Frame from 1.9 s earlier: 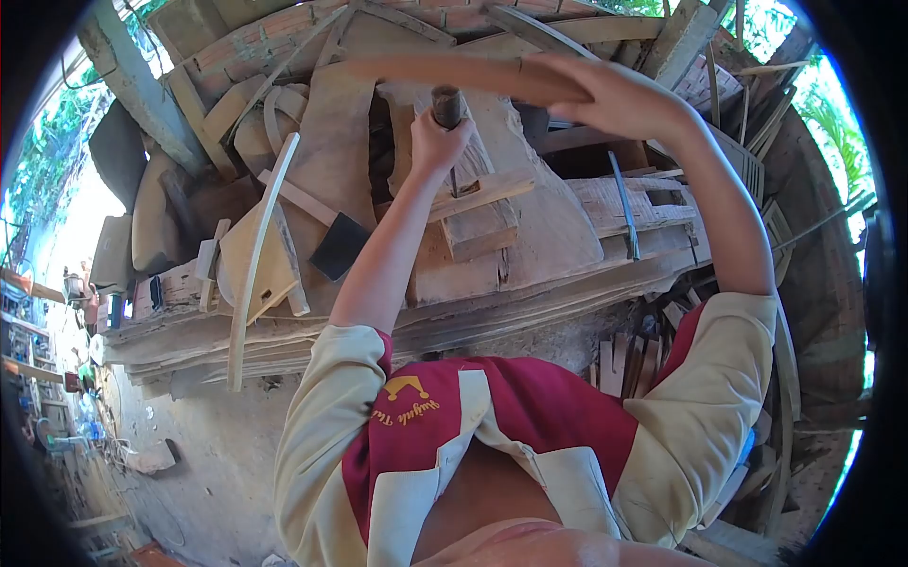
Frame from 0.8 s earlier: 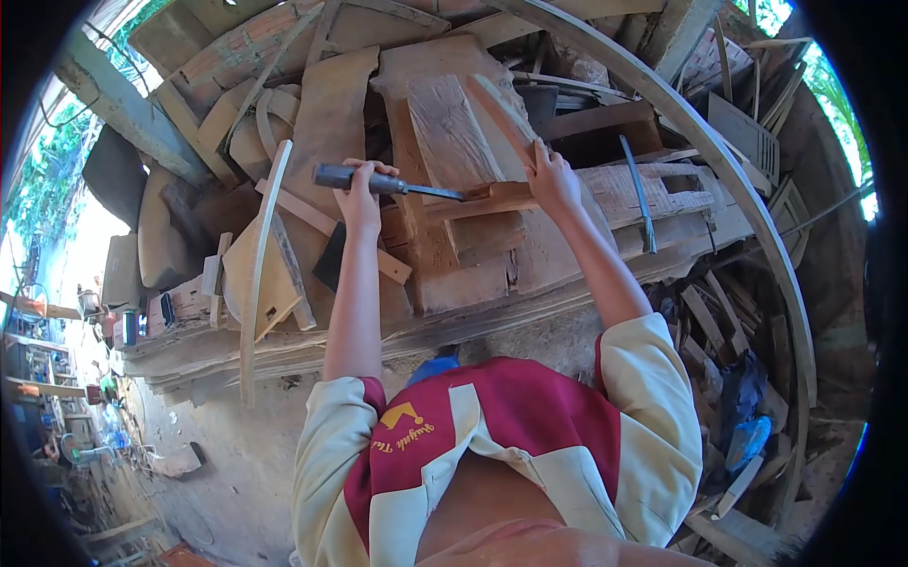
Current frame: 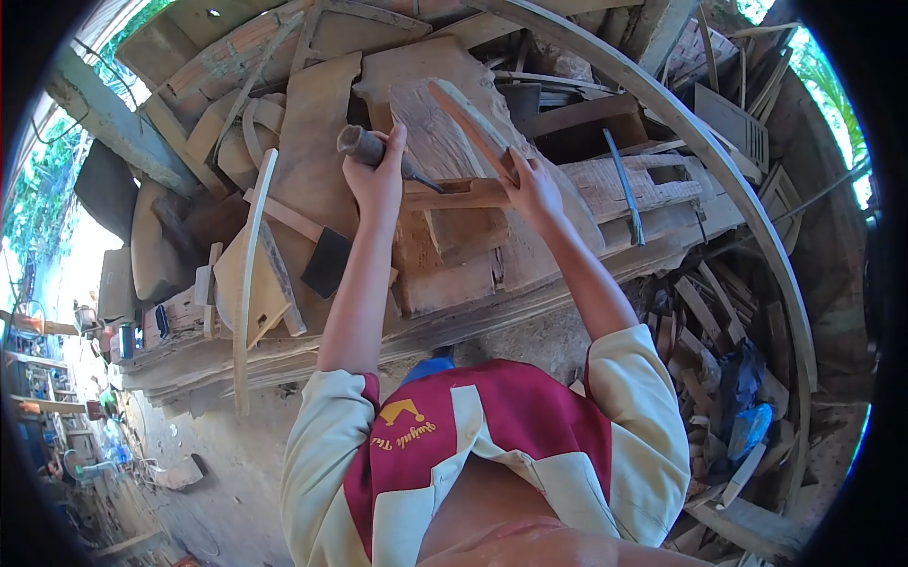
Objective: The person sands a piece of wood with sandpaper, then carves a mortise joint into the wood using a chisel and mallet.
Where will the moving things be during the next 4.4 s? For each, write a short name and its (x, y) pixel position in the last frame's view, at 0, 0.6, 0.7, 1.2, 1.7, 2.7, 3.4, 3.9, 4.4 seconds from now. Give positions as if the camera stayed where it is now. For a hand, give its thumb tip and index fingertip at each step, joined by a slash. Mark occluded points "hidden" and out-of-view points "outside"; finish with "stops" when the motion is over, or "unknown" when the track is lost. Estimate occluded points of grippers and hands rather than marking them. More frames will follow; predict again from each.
wooden-handled chisel: (386, 159) (402, 137) (400, 140) (408, 151) (403, 154) (403, 157) (424, 152) (419, 150) hidden
flat wooden club mallet: (478, 132) (472, 131) (471, 131) (479, 150) (423, 126) (400, 138) (422, 134) (357, 62) (396, 160)
left hand: (401, 133)/(394, 145) (420, 122)/(403, 121) (419, 125)/(403, 124) (430, 147)/(417, 145) (420, 144)/(409, 144) (424, 147)/(412, 144) (439, 147)/(425, 143) stops
right hand: (503, 178)/(513, 149) (494, 181)/(506, 150) (494, 183)/(506, 150) (512, 190)/(513, 158) (513, 149)/(482, 71) (492, 172)/(445, 105) (507, 163)/(458, 101) (495, 134)/(454, 29) (494, 171)/(433, 100)

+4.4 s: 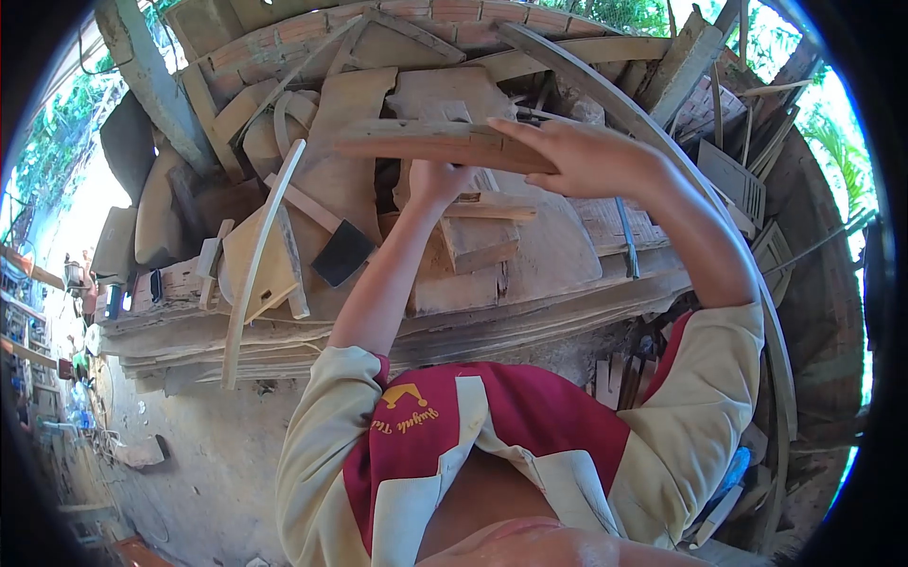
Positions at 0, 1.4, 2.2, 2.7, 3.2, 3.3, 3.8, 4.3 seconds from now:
wooden-handled chisel: hidden (427, 167) (442, 148) (449, 142) (466, 135) (459, 135) (459, 136) (468, 142)
flat wooden club mallet: (454, 145) (460, 162) (471, 162) (473, 166) (482, 169) (482, 168) (585, 74) (515, 118)
left hand: (472, 157)/(460, 150) (445, 163)/(442, 162) (460, 137)/(456, 144) (470, 135)/(467, 141) (487, 132)/(483, 143) (478, 129)/(475, 141) (476, 140)/(469, 144) (488, 144)/(477, 147)
right hand: (531, 167)/(493, 103) (488, 201)/(502, 167) (488, 199)/(504, 169) (489, 200)/(505, 170) (491, 199)/(508, 170) (495, 196)/(510, 171) (592, 106)/(575, 90) (571, 160)/(572, 123)

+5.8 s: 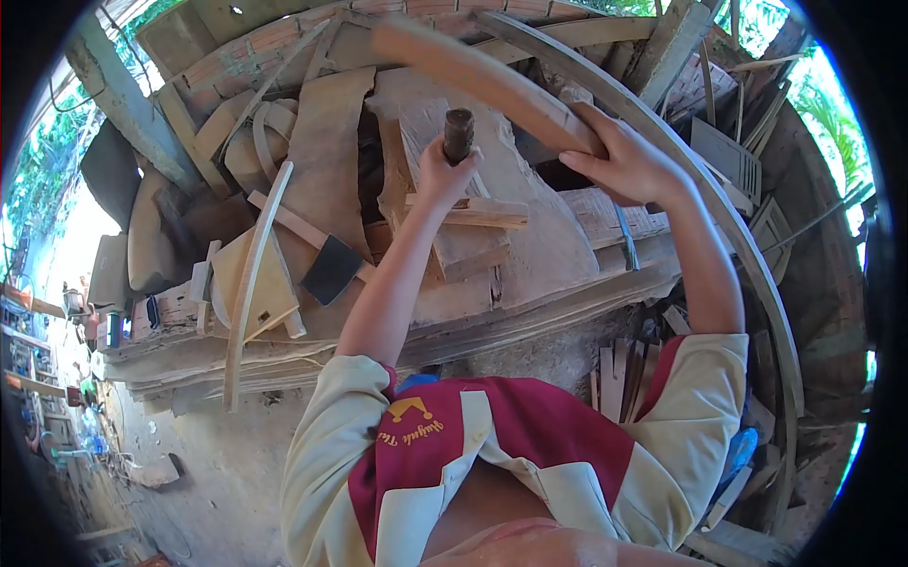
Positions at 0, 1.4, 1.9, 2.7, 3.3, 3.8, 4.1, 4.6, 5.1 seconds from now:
wooden-handled chisel: (458, 149) (462, 147) (462, 130) (466, 124) (462, 130) (460, 134) (460, 133) (460, 138) (449, 135)
flat wooden club mallet: (504, 92) (554, 227) (554, 227) (554, 227) (554, 227) (554, 227) (560, 229) (594, 88) (597, 56)
left hand: (477, 153)/(465, 155) (480, 152)/(468, 154) (479, 139)/(470, 140) (481, 132)/(471, 134) (482, 135)/(468, 142) (481, 139)/(467, 146) (479, 140)/(466, 146) (478, 145)/(466, 147) (469, 143)/(458, 147)
right hand: (563, 166)/(565, 113) (575, 420)/(581, 406) (558, 422)/(562, 410) (545, 441)/(543, 434) (541, 463)/(534, 461) (559, 271)/(598, 248) (565, 289)/(593, 262) (609, 185)/(630, 149) (619, 124)/(627, 70)

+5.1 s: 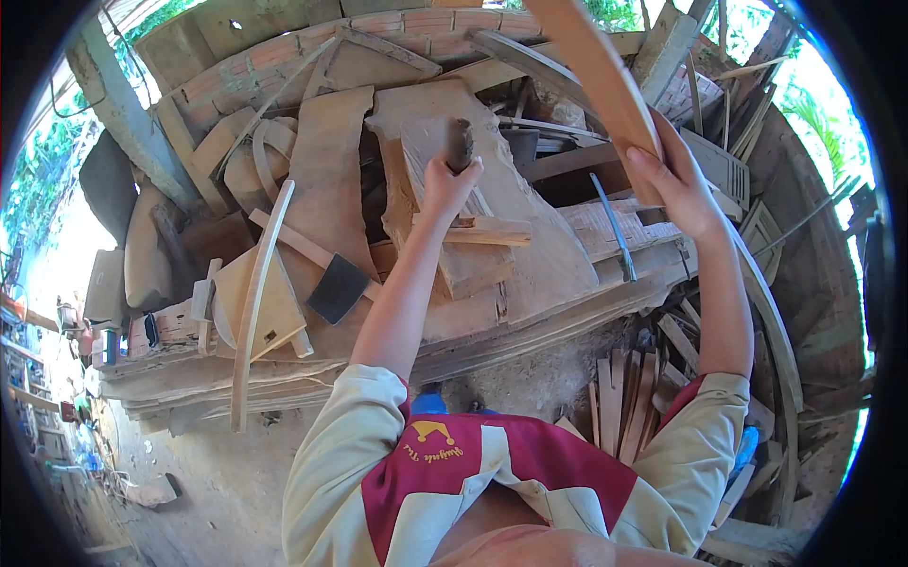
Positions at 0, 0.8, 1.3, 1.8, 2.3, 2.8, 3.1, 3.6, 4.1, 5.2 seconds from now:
wooden-handled chisel: (458, 156) (464, 164) (465, 173) (452, 165) (458, 169) (425, 179) (443, 165) (464, 164) stops
flat wooden club mallet: (607, 85) (571, 182) (559, 242) (560, 243) (563, 245) (563, 245) (563, 245) (564, 240) (568, 240) (543, 64)
left hand: (478, 163)/(467, 167) (485, 169)/(472, 174) (488, 175)/(474, 179) (474, 162)/(463, 170) (482, 170)/(473, 173) (447, 170)/(441, 174) (463, 161)/(455, 167) (484, 165)/(473, 172) (486, 166)/(472, 171) (488, 176)/(477, 169)
right hand: (628, 148)/(632, 96) (595, 227)/(602, 227) (557, 290)/(585, 274) (557, 290)/(586, 273) (494, 247)/(511, 208) (480, 244)/(484, 211) (479, 244)/(484, 211) (541, 233)/(558, 212) (567, 271)/(579, 265) (595, 146)/(596, 107)

